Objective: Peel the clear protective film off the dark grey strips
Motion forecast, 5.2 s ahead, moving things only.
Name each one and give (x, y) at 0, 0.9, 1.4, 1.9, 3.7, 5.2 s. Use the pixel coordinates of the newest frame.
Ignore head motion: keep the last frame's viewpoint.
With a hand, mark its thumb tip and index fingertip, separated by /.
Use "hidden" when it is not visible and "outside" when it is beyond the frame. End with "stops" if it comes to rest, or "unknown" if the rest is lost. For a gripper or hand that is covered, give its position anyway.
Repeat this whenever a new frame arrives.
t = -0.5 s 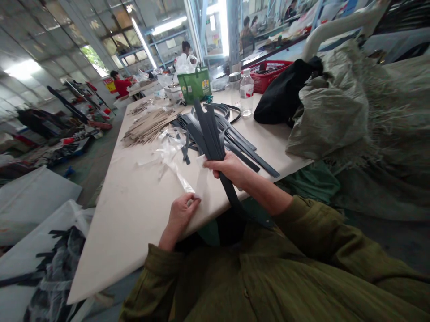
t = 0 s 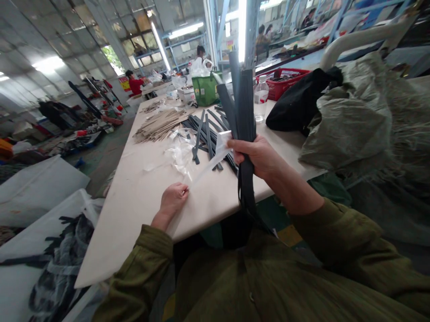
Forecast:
bundle of dark grey strips: (245, 134) (356, 139) (320, 141) (306, 143) (228, 195) (208, 222)
clear plastic film sleeve: (211, 165) (284, 156) (283, 168) (271, 170) hidden (161, 228)
left hand: (187, 192)/(188, 195) (183, 167)/(181, 168) (192, 150)/(190, 151) (242, 194)/(232, 178) (20, 220)/(38, 217) (170, 228)/(172, 228)
right hand: (227, 143)/(231, 141) (323, 142)/(336, 152) (295, 154)/(297, 157) (282, 159)/(279, 162) (221, 212)/(225, 228) (210, 244)/(220, 253)

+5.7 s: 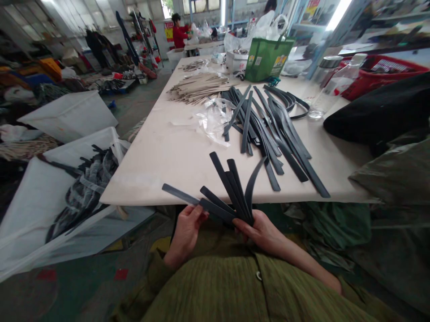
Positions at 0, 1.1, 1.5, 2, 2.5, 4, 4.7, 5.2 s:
bundle of dark grey strips: (239, 202) (246, 204) (262, 207) (248, 207) (226, 214) (275, 202) (272, 164) (320, 154)
clear plastic film sleeve: (183, 197) (181, 201) (177, 211) (172, 208) (167, 199) (198, 220) (224, 231) (232, 222)
dark grey strip: (200, 205) (196, 208) (194, 215) (190, 214) (180, 205) (198, 220) (237, 205) (249, 208)
left hand: (203, 204)/(202, 207) (215, 219)/(219, 219) (215, 224)/(217, 222) (212, 223)/(215, 223) (219, 223)/(219, 228) (134, 182)/(139, 175) (231, 210)/(237, 204) (237, 221)/(235, 226)
right hand: (232, 219)/(238, 231) (240, 218)/(244, 228) (252, 222)/(258, 229) (244, 224)/(248, 230) (229, 232)/(228, 230) (261, 228)/(255, 230) (256, 182)/(240, 177) (285, 171)/(274, 173)

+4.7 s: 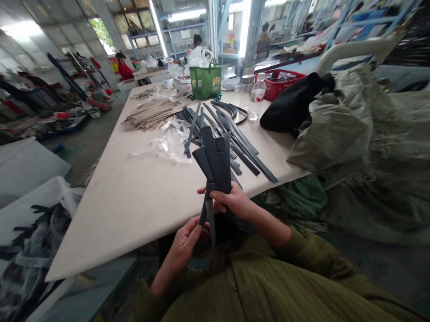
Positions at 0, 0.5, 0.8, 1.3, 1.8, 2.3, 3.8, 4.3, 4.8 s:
bundle of dark grey strips: (219, 172) (245, 155) (244, 153) (232, 168) (221, 181) (232, 177) (209, 177) (235, 186) (236, 203)
clear plastic film sleeve: (200, 250) (207, 236) (204, 264) outside outside hidden hidden hidden hidden
dark grey strip: (204, 219) (214, 218) (199, 249) outside outside hidden hidden hidden hidden
clear plastic film sleeve: hidden hidden hidden hidden hidden hidden (193, 196) (189, 179) (188, 178)
dark grey strip: hidden hidden hidden hidden hidden hidden hidden (216, 184) (220, 200)
left hand: (201, 225)/(208, 216) (210, 234)/(212, 239) (192, 262)/(194, 263) unknown
right hand: (209, 193)/(199, 191) (227, 176)/(222, 179) (229, 173)/(224, 174) unknown

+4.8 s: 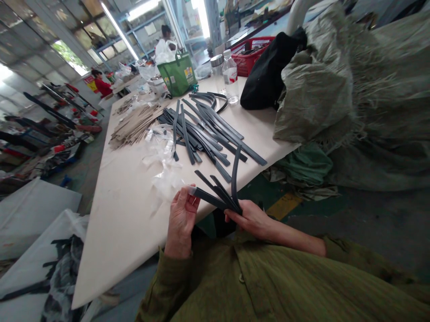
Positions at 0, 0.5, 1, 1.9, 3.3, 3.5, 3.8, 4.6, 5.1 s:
bundle of dark grey strips: (227, 197) (221, 198) (245, 198) (256, 202) (257, 213) (278, 212) (264, 210) (316, 247) (268, 239)
clear plastic film sleeve: (171, 185) (169, 187) (164, 201) (204, 204) (198, 211) (200, 210) (200, 209) (194, 199) (196, 199)
dark grey strip: (210, 199) (205, 198) (209, 208) (216, 209) (213, 215) (214, 214) (214, 213) (214, 209) (211, 206)
left hand: (186, 186)/(187, 188) (186, 194)/(185, 196) (198, 203)/(201, 206) (232, 219)/(236, 216) (239, 232)/(242, 226) (238, 231)/(241, 227) (242, 233)/(245, 225) (236, 219)/(239, 221) (248, 229)/(252, 228)
right hand: (226, 211)/(228, 220) (221, 209)/(224, 214) (242, 216)/(249, 226) (253, 222)/(261, 231) (253, 228)/(256, 232) (265, 227)/(267, 229) (254, 228)/(258, 233) (267, 240)/(258, 236) (251, 236)/(246, 236)

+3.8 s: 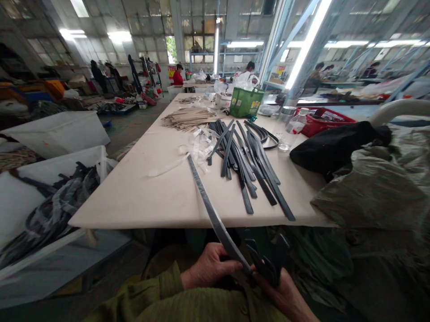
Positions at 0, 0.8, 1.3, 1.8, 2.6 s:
bundle of dark grey strips: (270, 263) outside (276, 292) (367, 285) (267, 203)
clear plastic film sleeve: (214, 218) (217, 207) (219, 208) (226, 250) (237, 229)
dark grey strip: (220, 231) (229, 227) (228, 223) (226, 250) (239, 221)
left hand: (245, 268)/(248, 263) (246, 250)/(246, 255) (255, 268)/(255, 270) (193, 168)/(197, 164) (241, 232)/(242, 229)
right hand: (253, 272)/(251, 281) (271, 292)/(262, 282) (257, 277)/(252, 273) (325, 297)/(306, 302) (249, 211)/(237, 207)

